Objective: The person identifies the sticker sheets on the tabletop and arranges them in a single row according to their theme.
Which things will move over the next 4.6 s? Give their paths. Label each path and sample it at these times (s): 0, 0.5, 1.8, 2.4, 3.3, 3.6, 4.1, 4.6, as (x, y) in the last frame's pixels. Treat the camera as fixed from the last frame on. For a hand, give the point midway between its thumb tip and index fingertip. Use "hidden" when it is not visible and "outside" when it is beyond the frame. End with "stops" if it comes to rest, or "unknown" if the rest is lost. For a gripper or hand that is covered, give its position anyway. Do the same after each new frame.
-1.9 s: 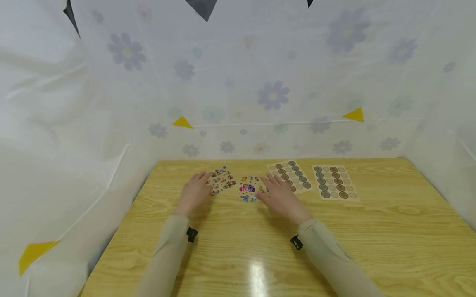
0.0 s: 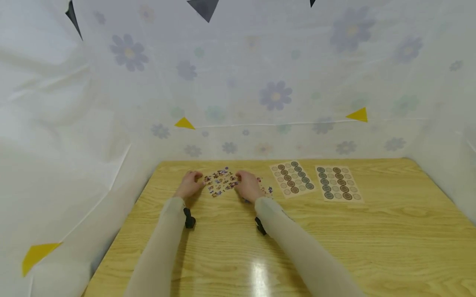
clear sticker sheet with small brown and purple cartoon characters: (220, 181) (220, 182) (220, 182) (217, 179) (216, 179) (216, 184) (219, 193) (224, 207)
left hand: (206, 179) (206, 180) (205, 177) (202, 174) (202, 174) (204, 176) (209, 186) (215, 195)
right hand: (237, 180) (238, 179) (238, 179) (235, 177) (232, 180) (233, 185) (236, 200) (242, 216)

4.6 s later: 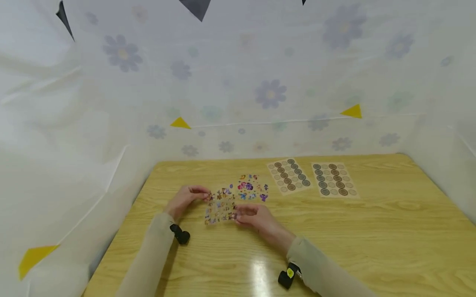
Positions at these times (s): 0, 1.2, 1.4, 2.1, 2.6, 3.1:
clear sticker sheet with small brown and purple cartoon characters: (221, 205) (223, 227) (222, 229) (220, 230) (219, 232) (218, 235)
left hand: (212, 194) (213, 211) (211, 211) (210, 211) (209, 214) (208, 216)
right hand: (239, 214) (242, 238) (241, 240) (243, 248) (242, 262) (243, 262)

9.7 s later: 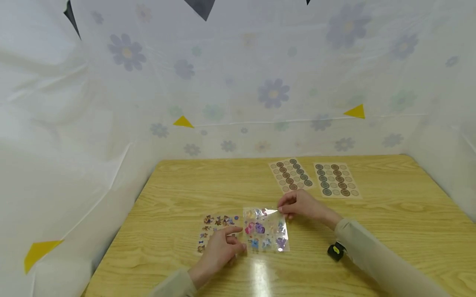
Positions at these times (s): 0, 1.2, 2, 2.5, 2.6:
left hand: (246, 238) (246, 246) (248, 245) (247, 228) unknown

